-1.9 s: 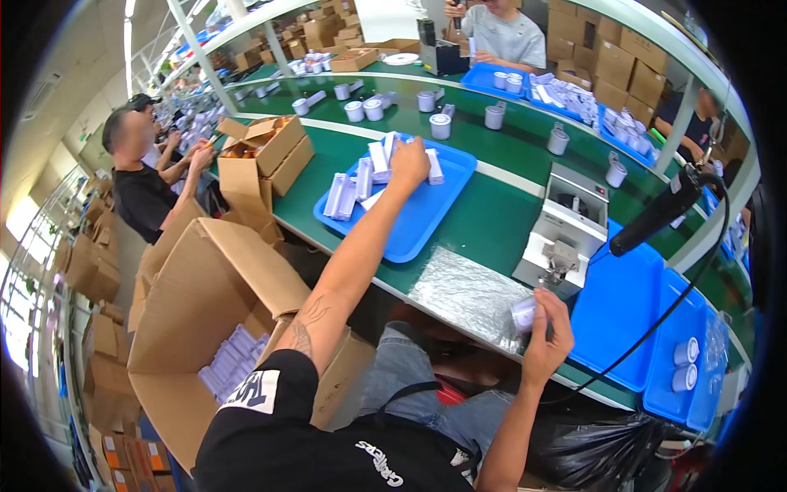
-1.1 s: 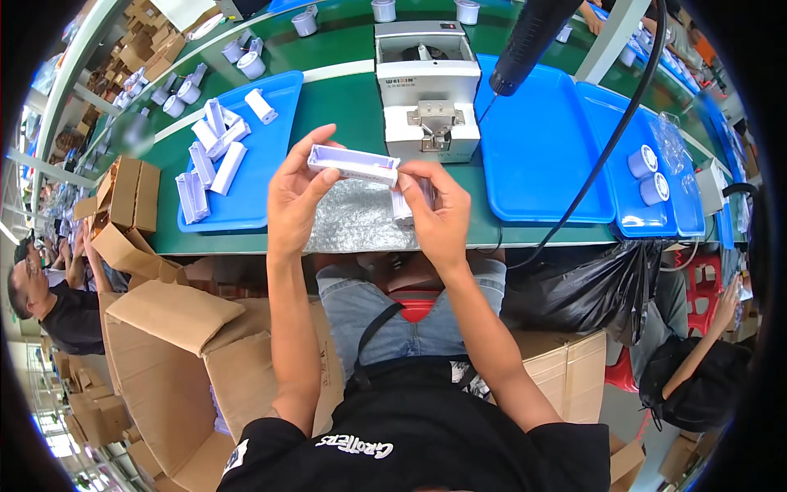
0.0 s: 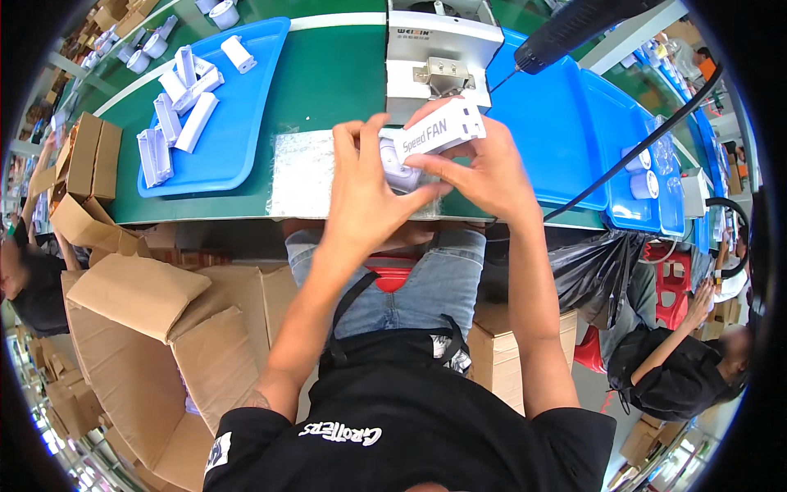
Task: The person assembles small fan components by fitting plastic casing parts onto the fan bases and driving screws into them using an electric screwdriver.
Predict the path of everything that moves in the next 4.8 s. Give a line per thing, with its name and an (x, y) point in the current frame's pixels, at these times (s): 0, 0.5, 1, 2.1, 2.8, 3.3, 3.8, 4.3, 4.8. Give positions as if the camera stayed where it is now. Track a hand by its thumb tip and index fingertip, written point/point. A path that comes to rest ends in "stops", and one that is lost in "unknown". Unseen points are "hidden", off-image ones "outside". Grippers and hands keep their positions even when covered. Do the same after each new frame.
white oblong fan handle casing: (439, 130) (429, 139) (427, 121) (413, 137) (430, 134) (429, 131) (397, 115) (406, 110) (408, 114)
round white fan base: (397, 164) (411, 163) (409, 162) (409, 167) (416, 172) (415, 173) (394, 152) stops
black electric screwdriver: (568, 31) (568, 31) (568, 31) (568, 31) (619, 36) (583, 13) outside (538, 23) (480, 31)
left hand: (422, 183)/(386, 121) (430, 186)/(413, 132) (422, 174)/(410, 126) (406, 186)/(399, 137) (423, 198)/(413, 137) (433, 192)/(412, 145) (411, 175)/(390, 125) (417, 171)/(391, 122) (417, 171)/(392, 122)
right hand: (415, 159)/(416, 127) (421, 168)/(413, 123) (421, 178)/(431, 136) (419, 190)/(423, 177) (609, 28)/(600, 11) unknown

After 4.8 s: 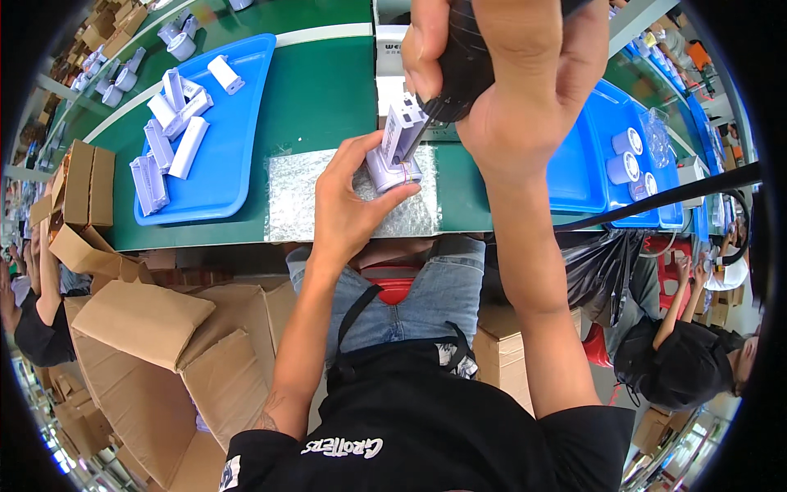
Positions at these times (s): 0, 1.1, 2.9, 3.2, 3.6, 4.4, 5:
white oblong fan handle casing: (402, 132) (420, 132) (422, 135) (420, 130) (420, 133) (417, 141) outside
round white fan base: (393, 172) (409, 170) (408, 170) (408, 166) (410, 169) (404, 174) outside
black electric screwdriver: (473, 55) (494, 28) (467, 14) (527, 51) (482, 56) (657, 130) (601, 98)
left hand: (414, 189)/(387, 141) (420, 190)/(396, 137) (420, 189)/(395, 137) (419, 184)/(394, 133) (425, 187)/(399, 135) (425, 184)/(396, 129) outside

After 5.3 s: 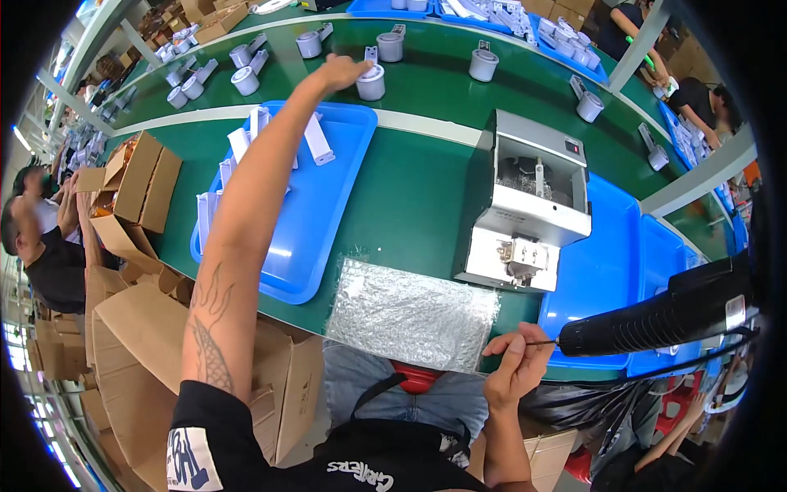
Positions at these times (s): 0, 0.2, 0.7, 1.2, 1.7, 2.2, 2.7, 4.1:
black electric screwdriver: (658, 317) (654, 315) (634, 282) stops
white oblong fan handle casing: (317, 139) (317, 139) (317, 139) (317, 139) (317, 139) (317, 139) (317, 139) (390, 330)
round white fan base: (666, 291) (666, 291) (666, 291) (666, 287) (692, 280) (575, 242) (582, 252) (582, 252)
round white fan base: (653, 320) (653, 320) (653, 320) (652, 308) (678, 291) (653, 283) (615, 272) (615, 272)
round white fan base: (667, 339) (667, 339) (667, 339) hidden hidden hidden (717, 388) (456, 337)
left hand: (367, 65)/(351, 72) (342, 7)/(351, 20) outside (401, 480)/(402, 464) (391, 320)/(377, 316) (396, 328)/(389, 331) (362, 285)/(359, 278) (400, 365)/(391, 309)
right hand: (515, 339)/(519, 324) (509, 334)/(515, 318) (483, 389)/(490, 358) (633, 317)/(657, 279) (650, 291)/(674, 261) (568, 230)/(575, 194) unknown

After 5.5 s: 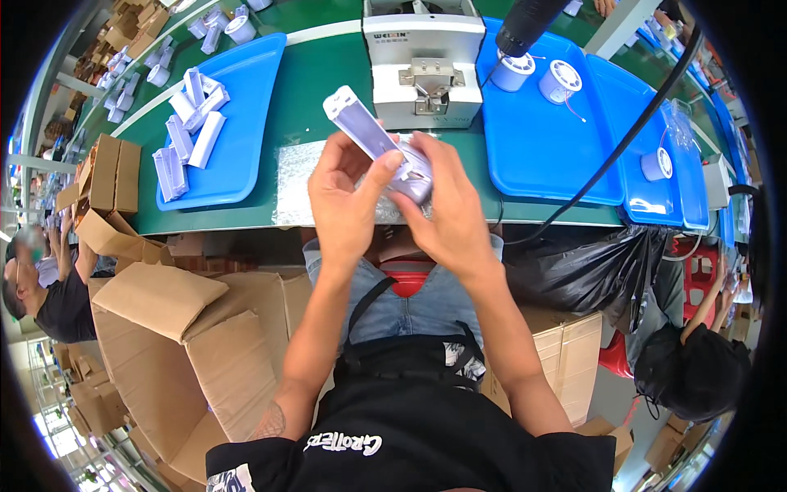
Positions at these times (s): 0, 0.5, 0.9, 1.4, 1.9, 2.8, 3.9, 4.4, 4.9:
black electric screwdriver: (529, 21) (529, 21) (529, 21) (529, 21) (529, 21) (529, 21) (529, 21) (529, 21) outside
white oblong fan handle casing: (363, 128) (390, 104) (392, 128) (397, 127) (399, 122) (407, 123) (395, 125) (387, 131) (405, 115)
round white fan base: (411, 172) (376, 154) (385, 157) (387, 159) (391, 158) (387, 156) (385, 164) (384, 167) (398, 156)
left hand: (396, 152)/(376, 127) (399, 165)/(379, 119) (403, 181)/(382, 122) (403, 185)/(385, 129) (401, 181)/(385, 129) (401, 177)/(378, 128) (405, 179)/(383, 135) (405, 183)/(384, 138) (417, 178)/(395, 126)
right hand: (399, 195)/(416, 137) (380, 137)/(386, 84) (383, 148)/(379, 100) (389, 148)/(384, 100) (394, 148)/(385, 100) (411, 192)/(411, 184) (403, 166)/(409, 139) (531, 45)/(567, 26) unknown

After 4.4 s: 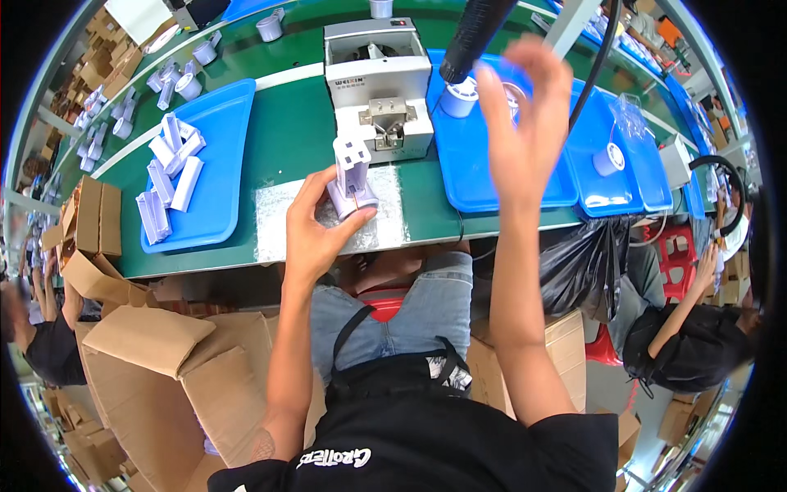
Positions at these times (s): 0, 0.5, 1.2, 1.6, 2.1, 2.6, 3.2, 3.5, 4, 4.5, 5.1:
black electric screwdriver: (476, 34) (474, 43) (421, 48) (376, 90) (379, 81) (545, 54) outside outside outside outside (509, 27)
white oblong fan handle casing: (352, 166) (366, 150) (365, 150) (368, 147) (368, 145) (358, 159) (362, 168) (375, 175) (372, 179) (365, 159) (359, 154)
round white fan base: (352, 199) (363, 188) (363, 187) (365, 187) (364, 187) (362, 190) (358, 196) (357, 195) (354, 197) (356, 192) (356, 190)
right hand: (469, 77)/(500, 53) outside outside outside outside (530, 74)/(497, 22) outside outside outside outside (520, 6)/(447, 10)

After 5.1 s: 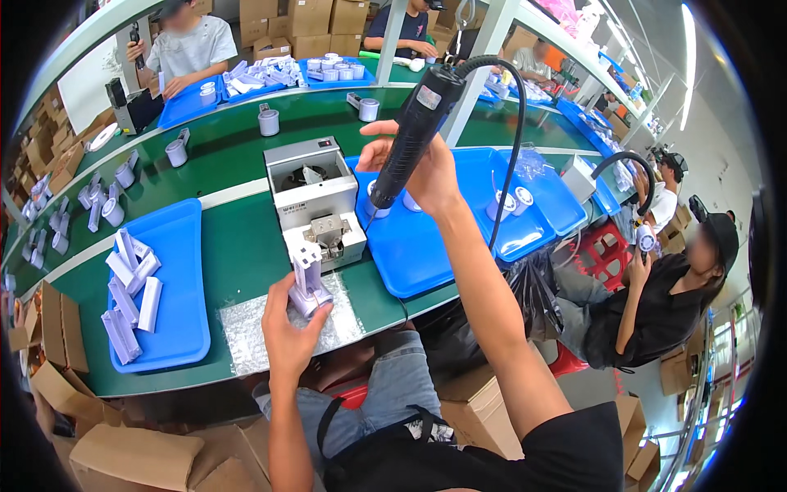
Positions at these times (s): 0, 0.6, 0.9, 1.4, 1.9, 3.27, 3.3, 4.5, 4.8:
black electric screwdriver: (416, 133) (438, 144) (458, 162) (472, 167) (454, 151) (346, 172) (347, 171) (334, 217) (329, 219)
white oblong fan handle casing: (306, 267) (304, 265) (305, 268) (385, 46) (314, 257) (300, 272) (299, 272) (310, 261) (310, 262)
round white fan base: (310, 299) (310, 297) (311, 298) (400, 110) (321, 292) (309, 301) (308, 301) (314, 295) (315, 295)
left hand: (328, 308)/(299, 278) (328, 306)/(299, 275) (327, 306)/(298, 276) (417, 107)/(390, 99) (335, 307)/(308, 268) (324, 316)/(298, 278) (324, 316)/(298, 278) (330, 310)/(301, 274) (330, 310)/(301, 274)
right hand: (425, 115)/(366, 129) (464, 152)/(401, 130) (485, 181)/(423, 154) (511, 177)/(436, 134) (478, 153)/(412, 129) (361, 99)/(334, 89) (364, 98)/(336, 90) (366, 152)/(310, 112) (348, 158)/(306, 123)

